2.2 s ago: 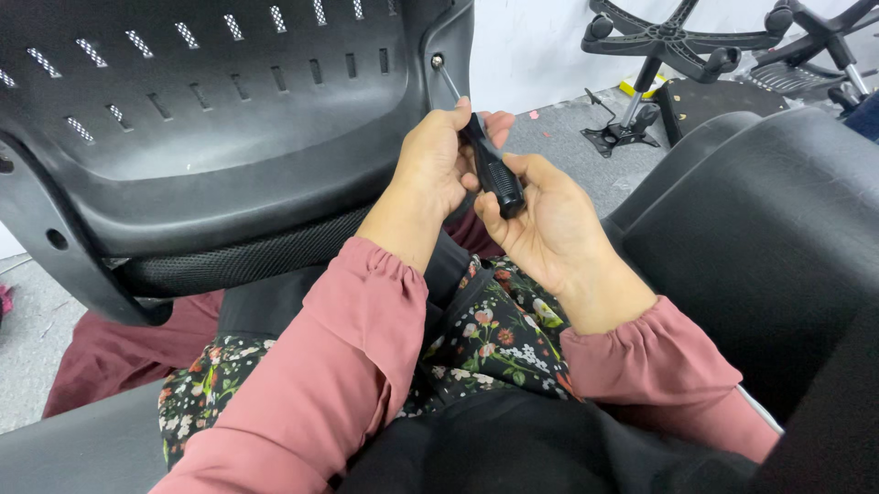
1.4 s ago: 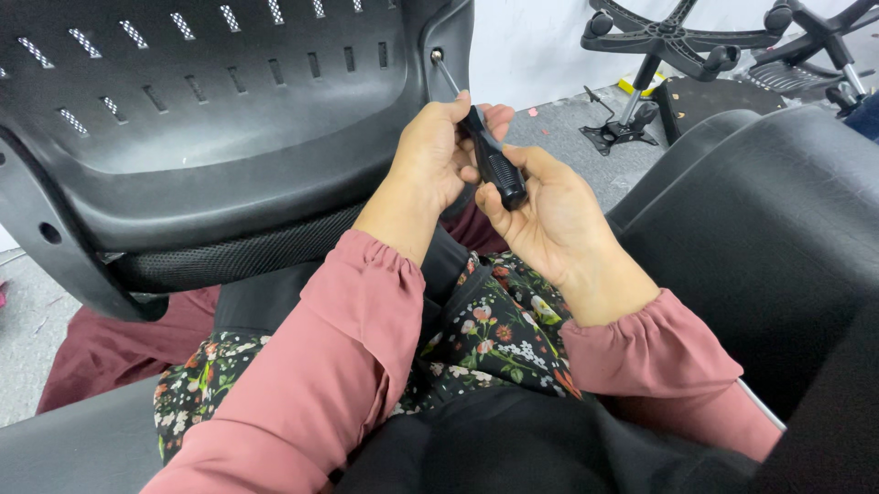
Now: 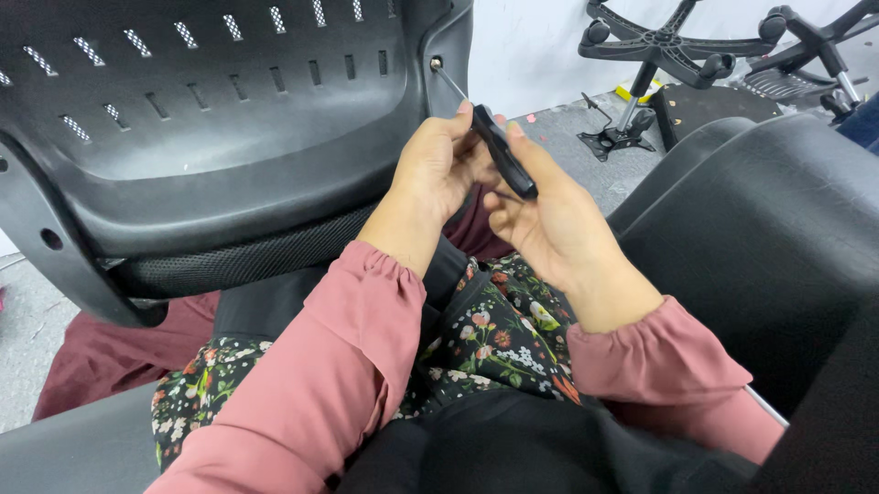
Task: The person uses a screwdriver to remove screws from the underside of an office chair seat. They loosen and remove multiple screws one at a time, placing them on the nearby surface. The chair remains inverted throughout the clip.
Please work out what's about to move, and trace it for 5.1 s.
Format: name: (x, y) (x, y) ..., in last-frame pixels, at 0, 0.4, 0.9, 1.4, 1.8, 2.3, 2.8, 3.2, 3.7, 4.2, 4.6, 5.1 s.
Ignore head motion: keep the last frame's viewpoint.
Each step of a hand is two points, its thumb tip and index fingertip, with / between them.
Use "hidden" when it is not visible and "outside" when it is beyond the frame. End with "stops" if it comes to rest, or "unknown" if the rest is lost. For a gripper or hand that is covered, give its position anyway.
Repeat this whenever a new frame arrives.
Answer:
black-handled screwdriver: (492, 137) (488, 144) (488, 147) (489, 143) (483, 150) (483, 153) (480, 159) (484, 153) (476, 156) (481, 155) (476, 154) (464, 146)
left hand: (464, 104)/(480, 115) (486, 98)/(484, 126) (464, 103)/(483, 117) (476, 101)/(465, 122) (472, 99)/(479, 128) (468, 116)/(481, 121) (482, 108)/(478, 135) (461, 111)/(482, 121) (474, 107)/(473, 132) (473, 105)/(479, 130) (462, 114)/(470, 132) (444, 103)/(470, 117)
right hand: (519, 139)/(505, 153) (497, 163)/(502, 165) (526, 148)/(500, 160) (521, 144)/(504, 161) (512, 161)/(497, 161) (525, 154)/(494, 168) (499, 168)/(497, 163) (524, 150)/(494, 164) (496, 159)/(492, 162) (471, 190)/(502, 150) (499, 162)/(494, 154) (497, 159)/(478, 175)

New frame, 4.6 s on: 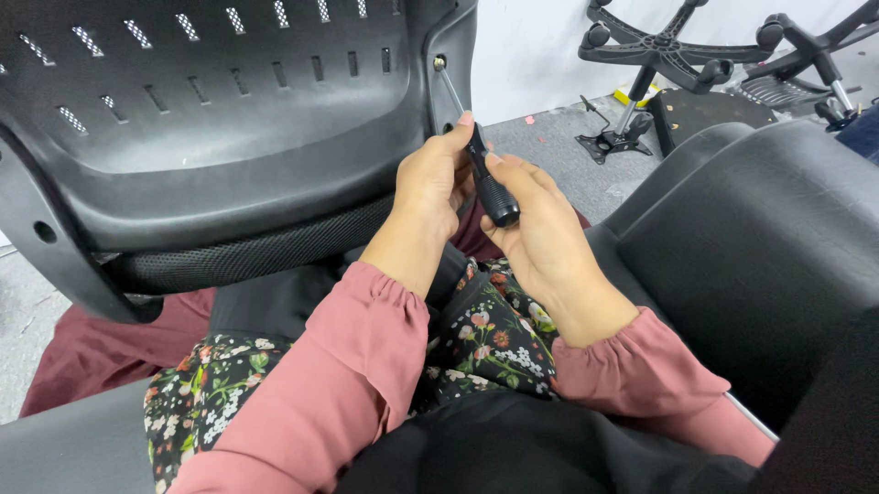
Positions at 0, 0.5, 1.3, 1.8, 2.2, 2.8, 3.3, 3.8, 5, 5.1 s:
black-handled screwdriver: (479, 156) (468, 148) (470, 155) (473, 150) (470, 151) (476, 154) (472, 156) (460, 163) (437, 172) (436, 173)
left hand: (467, 116)/(473, 134) (449, 104)/(475, 119) (465, 108)/(479, 128) (469, 108)/(472, 135) (465, 103)/(476, 133) (460, 105)/(477, 129) (477, 112)/(479, 135) (449, 124)/(472, 140) (426, 133)/(448, 146) (424, 135)/(447, 147)
right hand: (503, 164)/(498, 157) (501, 162)/(481, 177) (504, 162)/(471, 181) (489, 156)/(489, 173) (486, 160)/(474, 181) (503, 160)/(481, 180) (477, 164)/(483, 181) (504, 134)/(504, 136) (444, 54)/(459, 60) (446, 53)/(459, 62)

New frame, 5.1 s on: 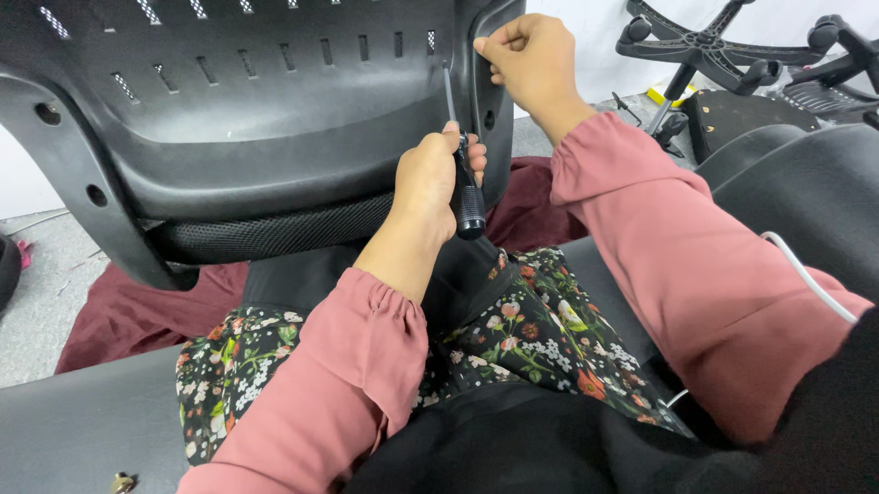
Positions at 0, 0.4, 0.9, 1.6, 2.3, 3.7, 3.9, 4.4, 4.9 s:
black-handled screwdriver: (463, 162) (464, 164) (460, 164) (462, 164) (460, 159) (450, 161) (477, 148) (510, 149) (507, 150)
left hand: (453, 123)/(475, 137) (452, 126)/(475, 140) (450, 126)/(472, 139) (452, 125)/(474, 139) (451, 120)/(472, 134) (437, 116)/(461, 131) (462, 111)/(490, 126) (487, 108)/(524, 125) (484, 111)/(522, 127)
right hand: (479, 41)/(491, 50) (485, 47)/(495, 45) (481, 46)/(493, 37) (481, 40)/(503, 36) (487, 51)/(493, 44) (478, 65)/(508, 50) (508, 83)/(500, 125) (531, 147)/(507, 182) (528, 148)/(509, 184)

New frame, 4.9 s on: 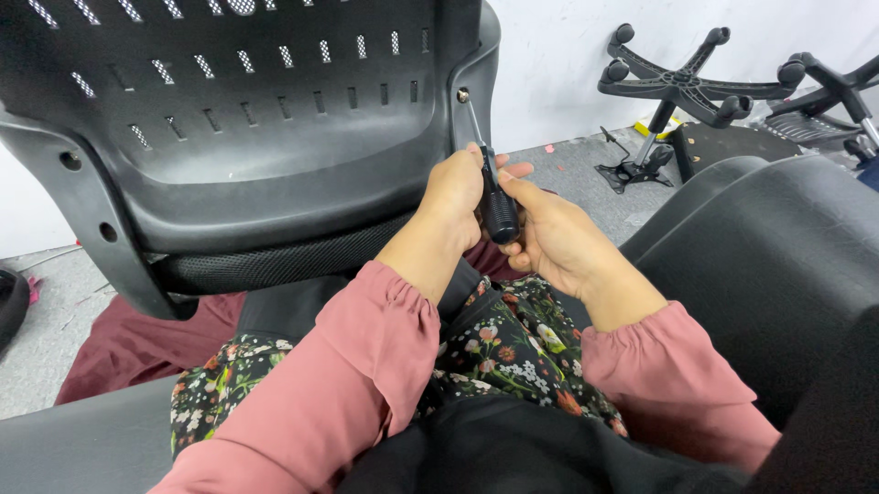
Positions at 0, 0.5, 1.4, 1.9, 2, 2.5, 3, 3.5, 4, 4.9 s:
black-handled screwdriver: (490, 178) (491, 179) (498, 166) (488, 175) (489, 174) (494, 172) (492, 171) (488, 174) (492, 170) (417, 157)
left hand: (469, 144)/(504, 157) (469, 146)/(505, 157) (500, 132)/(498, 154) (497, 124)/(498, 154) (504, 129)/(495, 159) (483, 137)/(494, 153) (493, 141)/(489, 159) (497, 132)/(487, 160) (484, 125)/(495, 151) (431, 158)/(423, 169)
right hand: (508, 176)/(492, 209) (509, 173)/(493, 208) (529, 158)/(512, 193) (510, 190)/(498, 210) (507, 189)/(507, 208) (531, 184)/(498, 203) (517, 184)/(505, 203) (517, 186)/(499, 205) (529, 180)/(504, 194) (484, 110)/(493, 120)

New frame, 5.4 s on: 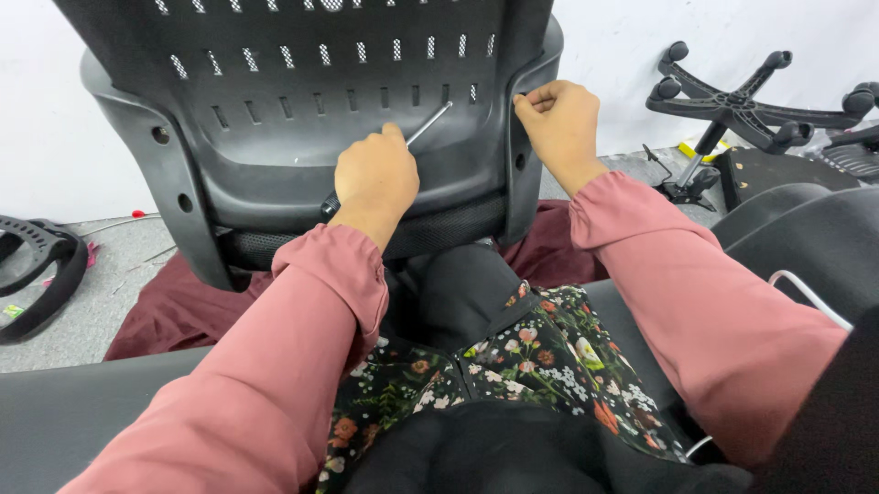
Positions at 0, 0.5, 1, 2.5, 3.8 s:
black-handled screwdriver: (391, 155) (395, 155) (392, 159) (434, 223) (419, 252)
brass screw: (521, 97) (521, 102) (525, 96) (461, 193) hidden
left hand: (397, 157)/(388, 149) (398, 160)/(391, 153) (398, 157)/(391, 154) (414, 193)/(437, 193) (417, 223)/(424, 221)
right hand: (518, 99)/(531, 104) (520, 107)/(533, 106) (519, 104)/(533, 89) (462, 213)/(452, 205) (427, 285)/(419, 233)

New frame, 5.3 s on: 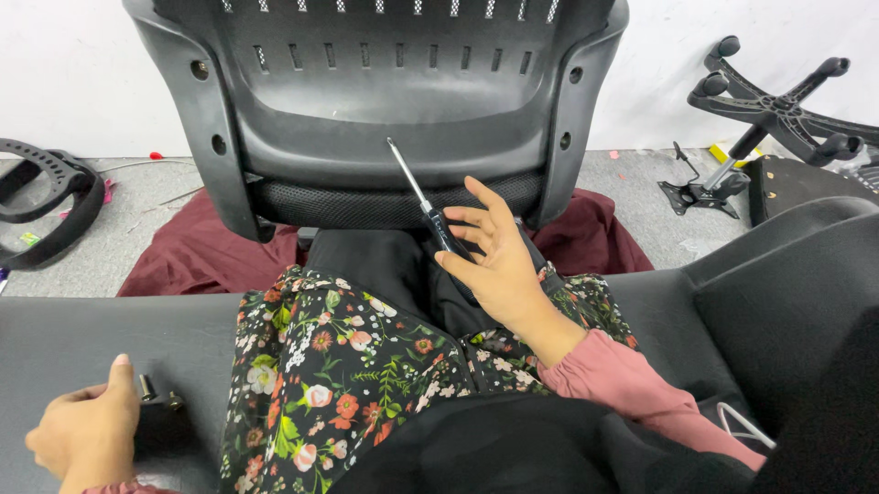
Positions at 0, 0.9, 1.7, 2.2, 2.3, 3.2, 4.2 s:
black-handled screwdriver: (438, 224) (408, 241) (447, 226) (449, 228) (446, 228) (457, 227) (455, 227)
brass screw with washer: (174, 402) (291, 271) (437, 239) (439, 242) (439, 242) (442, 247) (431, 241)
left hand: (136, 365)/(98, 402) (272, 263)/(286, 271) (418, 237)/(430, 238) (425, 242)/(438, 242) (427, 244)/(440, 243) (379, 245)/(373, 230) (154, 380)/(140, 380)
right hand: (442, 261)/(468, 184) (430, 280)/(420, 222) (441, 251)/(437, 236) (444, 255)/(441, 239) (443, 255)/(440, 240) (452, 251)/(446, 249) (448, 245)/(442, 245)

